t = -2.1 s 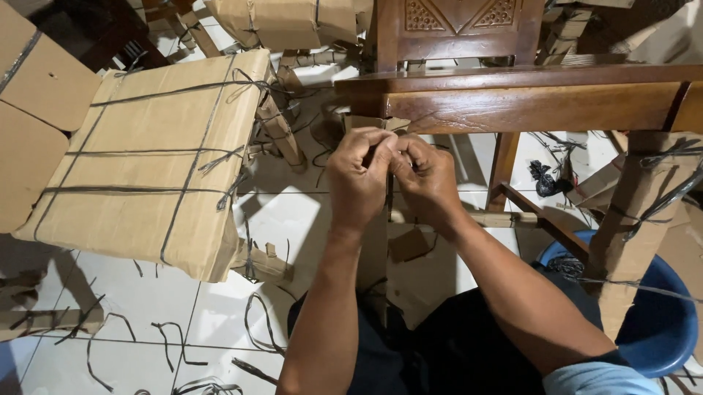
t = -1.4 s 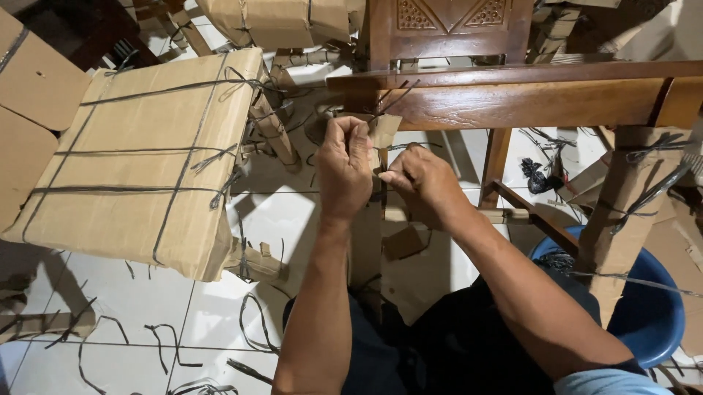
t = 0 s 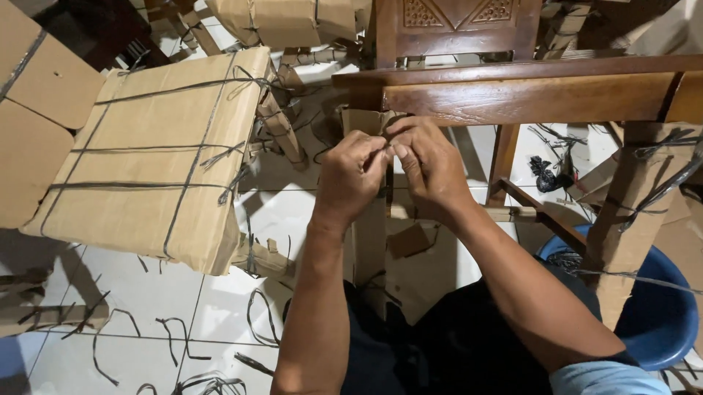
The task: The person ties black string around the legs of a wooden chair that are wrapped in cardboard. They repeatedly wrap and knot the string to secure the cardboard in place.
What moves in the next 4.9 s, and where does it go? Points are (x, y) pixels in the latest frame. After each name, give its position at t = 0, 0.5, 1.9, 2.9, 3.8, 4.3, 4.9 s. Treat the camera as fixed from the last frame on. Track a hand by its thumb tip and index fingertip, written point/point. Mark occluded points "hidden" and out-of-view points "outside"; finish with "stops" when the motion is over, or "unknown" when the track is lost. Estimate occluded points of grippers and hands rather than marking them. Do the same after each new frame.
left hand: (386, 151)/(387, 140) (376, 136)/(380, 136) (371, 139)/(354, 131) (374, 145)/(354, 130) (368, 148)/(351, 139) (347, 145)/(335, 143) (343, 149)/(326, 144)
right hand: (399, 144)/(390, 152) (395, 147)/(391, 148) (381, 143)/(381, 152) (382, 148)/(382, 149) (405, 137)/(391, 150) (435, 127)/(418, 156) (426, 140)/(420, 152)

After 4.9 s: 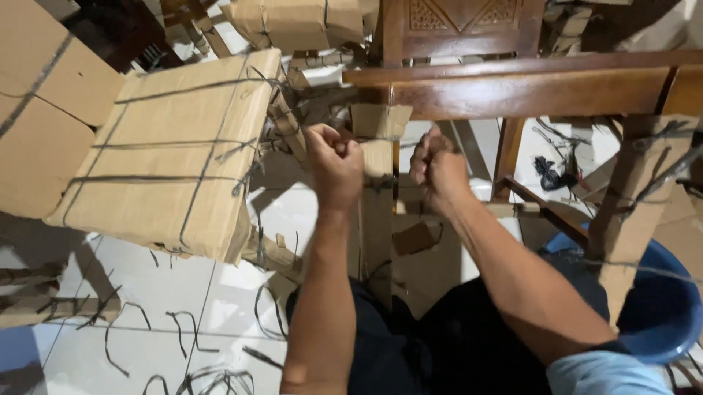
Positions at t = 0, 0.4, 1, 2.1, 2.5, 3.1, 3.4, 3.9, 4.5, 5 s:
black string piece: hidden hidden hidden hidden (623, 299) outside (656, 265) (475, 254) (430, 211) (466, 157)
left hand: (352, 143)/(336, 137) (371, 196)/(353, 191) (385, 239)/(349, 213) (463, 244)/(476, 236) (473, 241)/(485, 233) (458, 248)/(459, 243) (512, 264)/(511, 239) (476, 258)/(479, 256) (376, 216)/(373, 228) (337, 218)/(341, 225)
right hand: (432, 135)/(426, 146) (446, 164)/(434, 168) (663, 203)/(640, 214) (606, 314)/(604, 316) (621, 295)/(623, 296) outside (670, 239)/(664, 238) (486, 260)/(494, 261) (502, 200)/(497, 220) (473, 162)/(464, 167)

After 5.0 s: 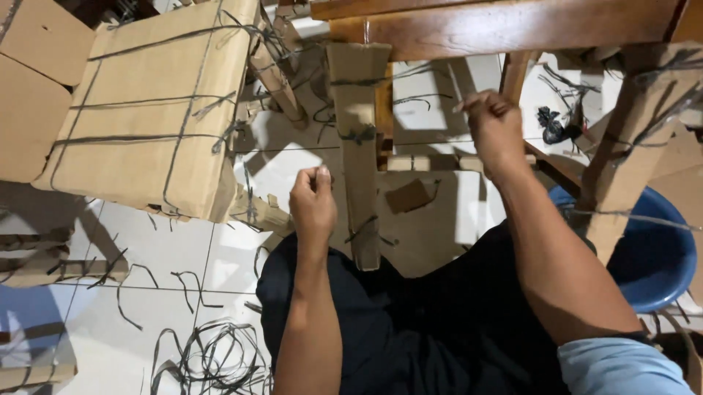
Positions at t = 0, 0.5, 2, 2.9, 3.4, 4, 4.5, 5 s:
black string piece: (457, 101) hidden (371, 175) (355, 180) (347, 179) (355, 181) stops
left hand: (324, 171)/(329, 179) (346, 152)/(361, 160) (364, 176)/(372, 190) (350, 172)/(337, 166) (338, 174)/(330, 166) (348, 193)/(348, 178) (349, 181)/(348, 177) (350, 186)/(348, 193)
right hand: (465, 106)/(454, 112) (374, 158)/(372, 174) (385, 165)/(377, 158) (371, 193)/(359, 173) (358, 183)/(353, 183) (367, 175)/(365, 180) (372, 172)/(368, 178) (370, 170)/(370, 176)

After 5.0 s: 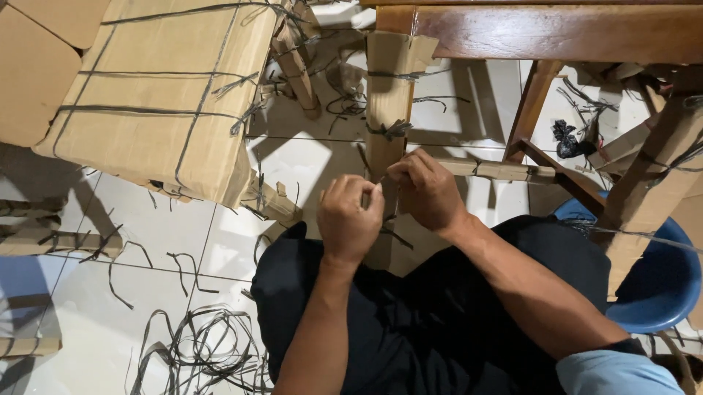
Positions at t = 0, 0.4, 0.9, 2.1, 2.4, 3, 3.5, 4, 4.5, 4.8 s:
black string piece: (383, 178) (381, 169) (368, 191) (408, 169) (403, 169) (392, 173) (390, 175) (407, 170) (420, 171) (419, 171)
left hand: (376, 184)/(372, 191) (344, 162)/(353, 181) (343, 166)/(347, 183) (387, 166)/(390, 183) (368, 156)/(382, 176) (375, 161)/(372, 179) (379, 181)/(368, 197) (392, 174)/(397, 185) (409, 168)/(410, 145) (411, 175)/(414, 166)
right hand: (395, 169)/(395, 176) (416, 166)/(417, 171) (410, 197)/(396, 197) (440, 146)/(440, 160) (444, 142)/(445, 159) (410, 179)/(416, 184) (414, 175)/(431, 187) (419, 175)/(426, 191) (432, 176)/(437, 183) (427, 177)/(428, 179)

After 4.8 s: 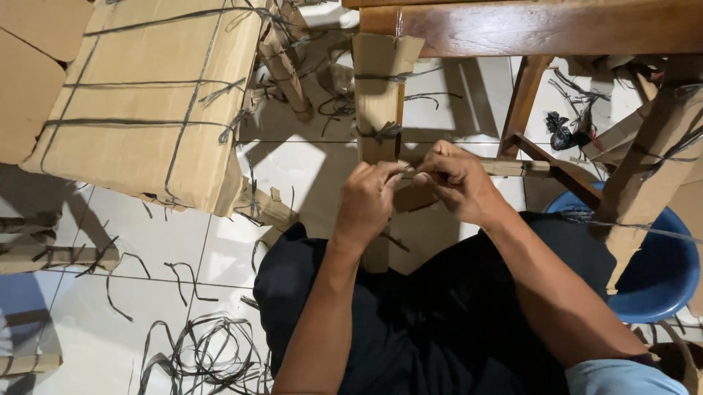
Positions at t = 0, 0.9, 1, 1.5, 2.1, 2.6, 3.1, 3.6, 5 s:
black string piece: (409, 172) (393, 176) (394, 175) (385, 167) (386, 169) (387, 171) (383, 168) (387, 172) (376, 175)
left hand: (400, 176)/(403, 167) (387, 164)/(383, 158) (387, 165)/(373, 148) (381, 170)/(373, 150) (389, 184)/(374, 159) (388, 184)/(375, 164) (377, 176)/(371, 168) (390, 189)/(385, 174) (390, 185)/(354, 180)
right hand: (416, 178)/(417, 180) (399, 177)/(396, 174) (394, 178)/(393, 173) (391, 171)/(393, 164) (395, 165)/(393, 163) (396, 167)/(393, 165) (393, 172)/(392, 176) (393, 169)/(386, 178) (391, 208)/(396, 210)

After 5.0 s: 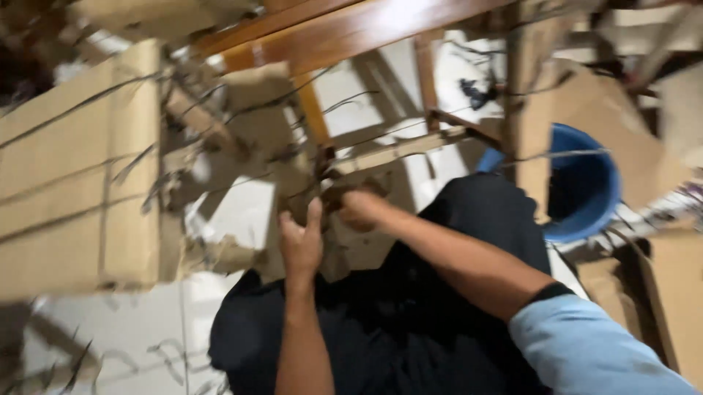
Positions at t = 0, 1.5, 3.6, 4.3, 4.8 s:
black string piece: hidden hidden (527, 189) (573, 168) (528, 185)
left hand: (314, 196)/(287, 202) (489, 171)/(484, 164) (550, 198)/(527, 190) (488, 204)/(482, 197) (487, 198)/(483, 199)
right hand: (338, 215)/(345, 214) (583, 200)/(578, 187) (524, 191)/(523, 190) (574, 168)/(567, 168) (528, 189)/(521, 189)

